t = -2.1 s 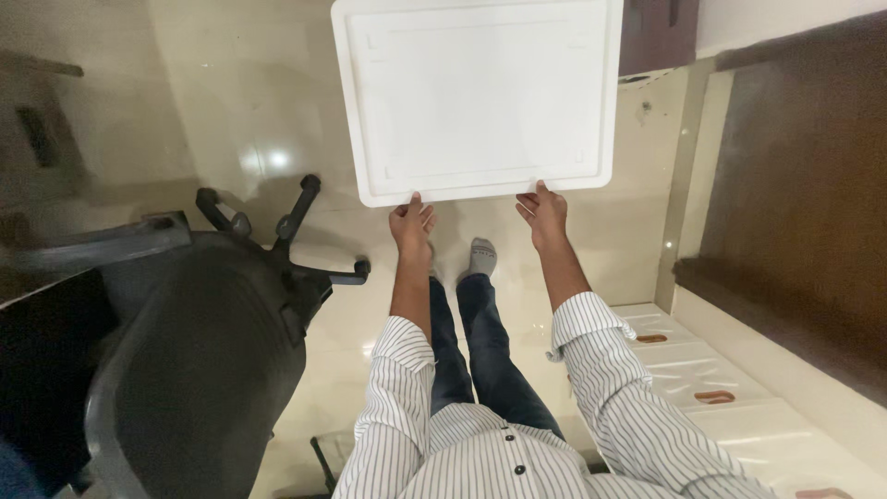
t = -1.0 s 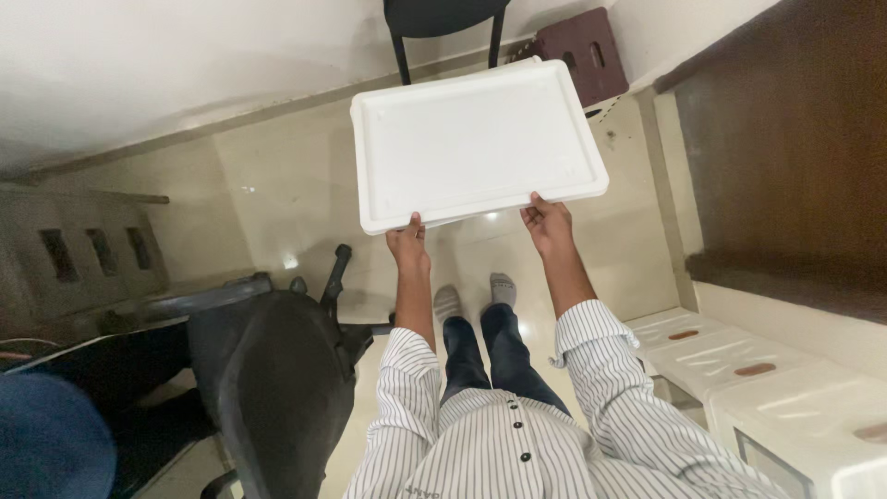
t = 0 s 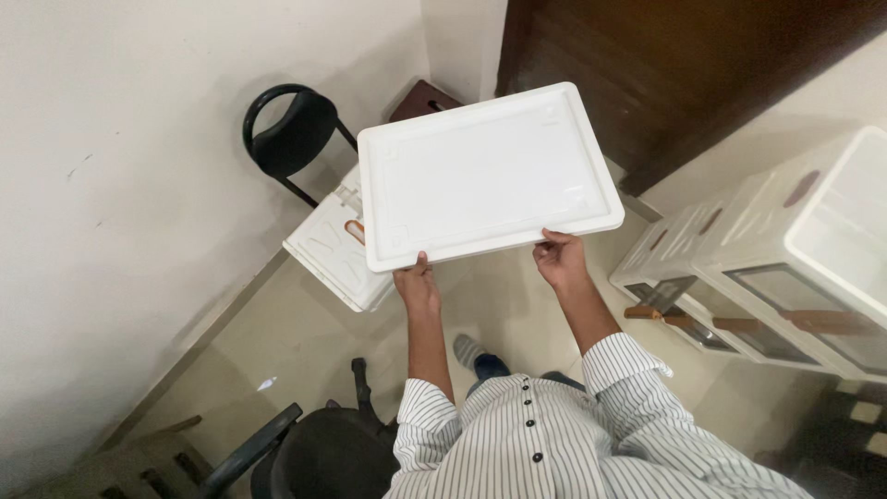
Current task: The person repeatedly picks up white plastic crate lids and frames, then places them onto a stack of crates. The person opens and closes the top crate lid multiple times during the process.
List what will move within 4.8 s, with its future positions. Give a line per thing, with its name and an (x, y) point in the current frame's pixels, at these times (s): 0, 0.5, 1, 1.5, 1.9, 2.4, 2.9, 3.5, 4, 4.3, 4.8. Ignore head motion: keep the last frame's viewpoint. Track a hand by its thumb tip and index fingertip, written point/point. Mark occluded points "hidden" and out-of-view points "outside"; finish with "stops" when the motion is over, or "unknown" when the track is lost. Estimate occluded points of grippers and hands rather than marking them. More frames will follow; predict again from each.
white plastic crate lid: (485, 176) (565, 163) (748, 195) outside outside outside outside outside outside outside outside
left hand: (425, 256)/(407, 244) (473, 232)/(455, 219) (605, 239)/(590, 217) (769, 313)/(755, 286) (850, 334)/(841, 306) (879, 298)/(875, 272) (864, 281)/(853, 257) (852, 257)/(838, 245) (847, 242)/(831, 228) (866, 252)/(862, 235) outside/(874, 222)
right hand: (546, 231)/(553, 227) (617, 232)/(621, 235) (765, 291)/(765, 287) outside outside outside outside outside outside stops

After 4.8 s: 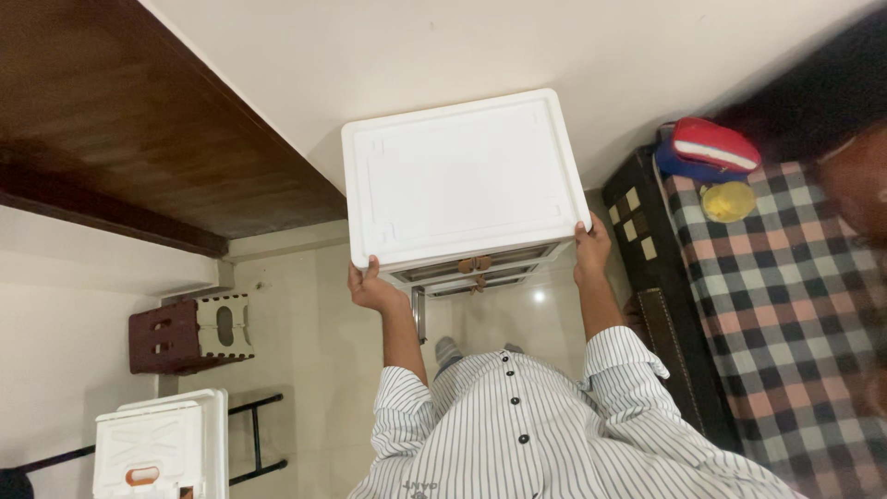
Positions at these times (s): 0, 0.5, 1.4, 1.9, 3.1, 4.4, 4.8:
white plastic crate lid: (463, 177) (465, 182) (461, 187) (464, 184) (476, 181) (483, 187) (499, 208)
left hand: (375, 258)/(354, 253) (371, 266)/(366, 258) (372, 267)/(361, 260) (379, 266)/(367, 256) (355, 216)/(359, 208) (366, 169)/(368, 149) (378, 177)/(382, 158)
right hand: (578, 224)/(583, 212) (580, 227)/(586, 217) (567, 234)/(582, 216) (519, 236)/(524, 220) (426, 224)/(430, 212) (391, 216)/(395, 206) (403, 229)/(408, 219)

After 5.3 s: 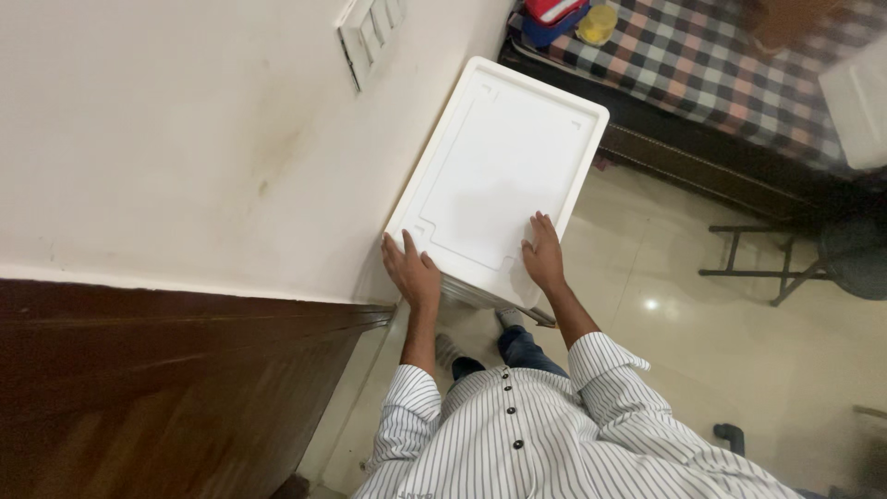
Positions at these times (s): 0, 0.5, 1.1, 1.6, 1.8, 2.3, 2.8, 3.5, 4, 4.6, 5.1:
white plastic crate lid: (499, 180) (509, 173) (442, 159) stops
left hand: (424, 254)/(402, 232) (472, 245)/(443, 223) (480, 262)/(451, 253) (438, 338)/(416, 329) (425, 415)/(405, 397) outside outside outside outside outside outside
right hand: (525, 241)/(532, 215) (540, 228)/(542, 203) (528, 224)/(517, 208) (517, 229)/(485, 243) (497, 279)/(466, 287) (463, 470)/(439, 459) outside outside (543, 463)/(543, 454) (518, 411)/(511, 396) (526, 424)/(518, 410)

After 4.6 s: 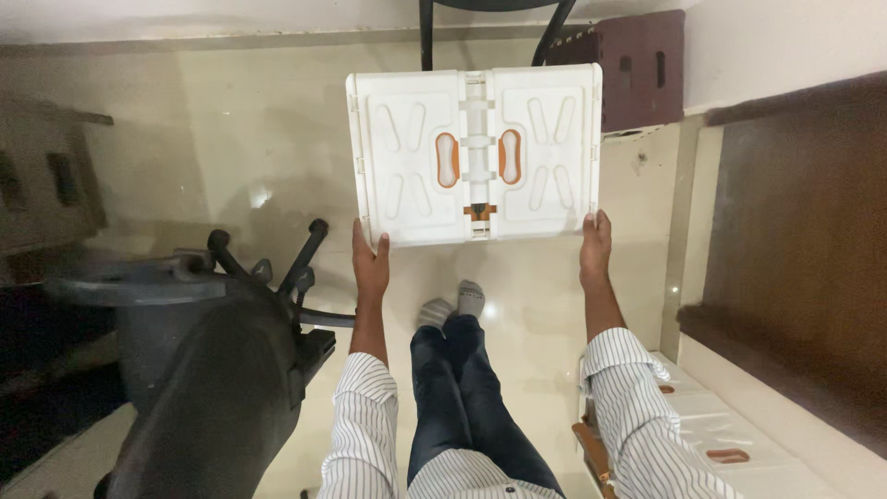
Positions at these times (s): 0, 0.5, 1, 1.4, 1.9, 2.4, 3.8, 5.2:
white folding crate with orange handles: (477, 157) (469, 161) (461, 169) (461, 187) (464, 173) (528, 107) outside outside
left hand: (385, 236)/(357, 222) (380, 235)/(361, 224) (365, 241)/(343, 232) (353, 261)/(330, 251) (321, 311)/(304, 292) (296, 316)/(268, 270) outside outside
right hand: (590, 216)/(599, 209) (567, 217)/(579, 210) (569, 225)/(583, 220) (578, 248)/(594, 242) (638, 245)/(663, 233) (767, 264)/(797, 260) outside outside

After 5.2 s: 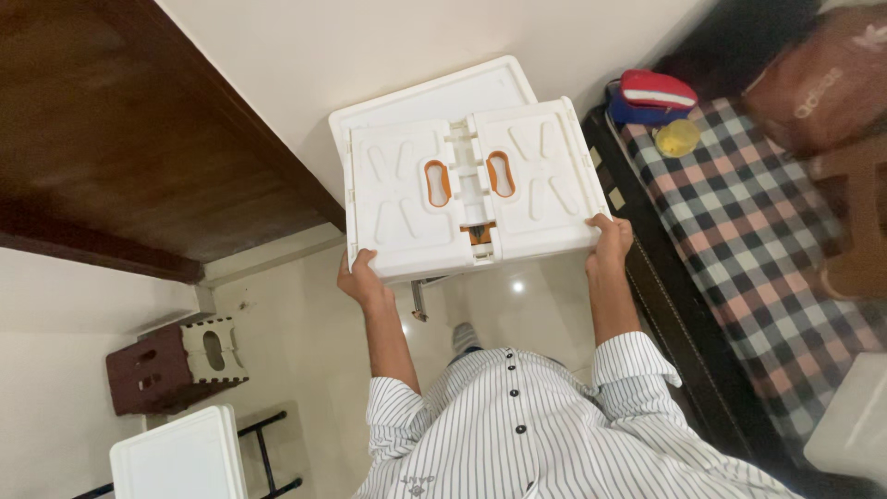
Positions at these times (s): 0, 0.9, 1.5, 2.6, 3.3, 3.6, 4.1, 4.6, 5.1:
white folding crate with orange handles: (470, 184) (452, 146) (440, 129) (436, 132) (431, 131) (421, 134) (413, 137) (409, 145) (417, 142)
left hand: (370, 252)/(362, 236) (367, 221)/(350, 211) (365, 209)/(349, 201) (346, 213)/(347, 198) (333, 246)/(334, 231) (333, 277)/(331, 258) (313, 298)/(311, 276) (265, 286)/(269, 264) (258, 279)/(268, 254)
right hand: (591, 220)/(607, 217) (567, 174)/(581, 169) (555, 148)/(562, 138) (508, 182)/(510, 162) (445, 204)/(439, 185) (442, 206)/(435, 186) (421, 224)/(404, 179) (360, 234)/(349, 173) (337, 259)/(324, 211)

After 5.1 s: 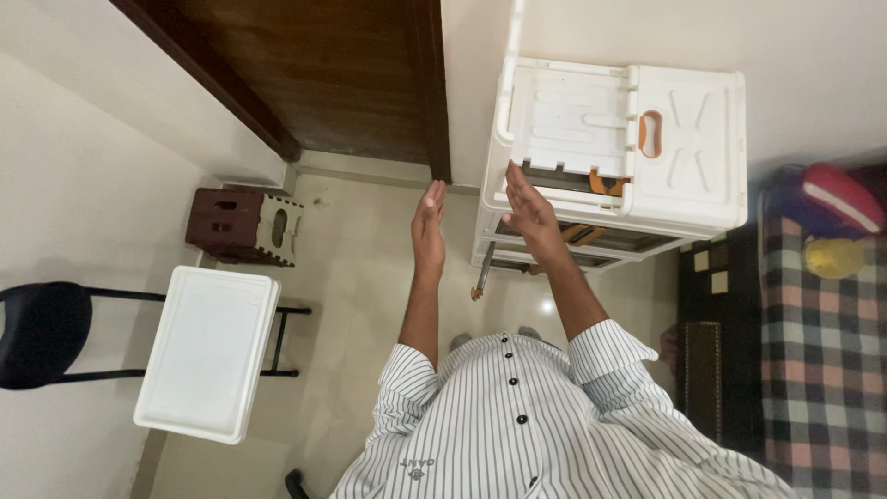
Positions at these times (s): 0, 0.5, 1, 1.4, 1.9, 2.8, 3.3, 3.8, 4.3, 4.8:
white folding crate with orange handles: (618, 141) (623, 142) (623, 142) (623, 142) (635, 152) (667, 152) (668, 147) (688, 141) (691, 145) (673, 139)
left hand: (425, 200)/(435, 182) (451, 207)/(464, 191) (521, 218)/(538, 208) (586, 222)/(596, 213) (632, 230)/(624, 218) (688, 215)/(683, 186) (757, 209)/(752, 186) (804, 211)/(793, 202) (815, 211)/(818, 203) (748, 183)/(749, 180)
right hand: (504, 218)/(514, 167) (527, 233)/(538, 185) (603, 259)/(628, 222) (674, 278)/(701, 242) (753, 299)/(778, 270) (773, 290)/(795, 262) (814, 289)/(841, 265) (838, 284)/(868, 264) (827, 281)/(851, 266) (770, 255)/(789, 235)

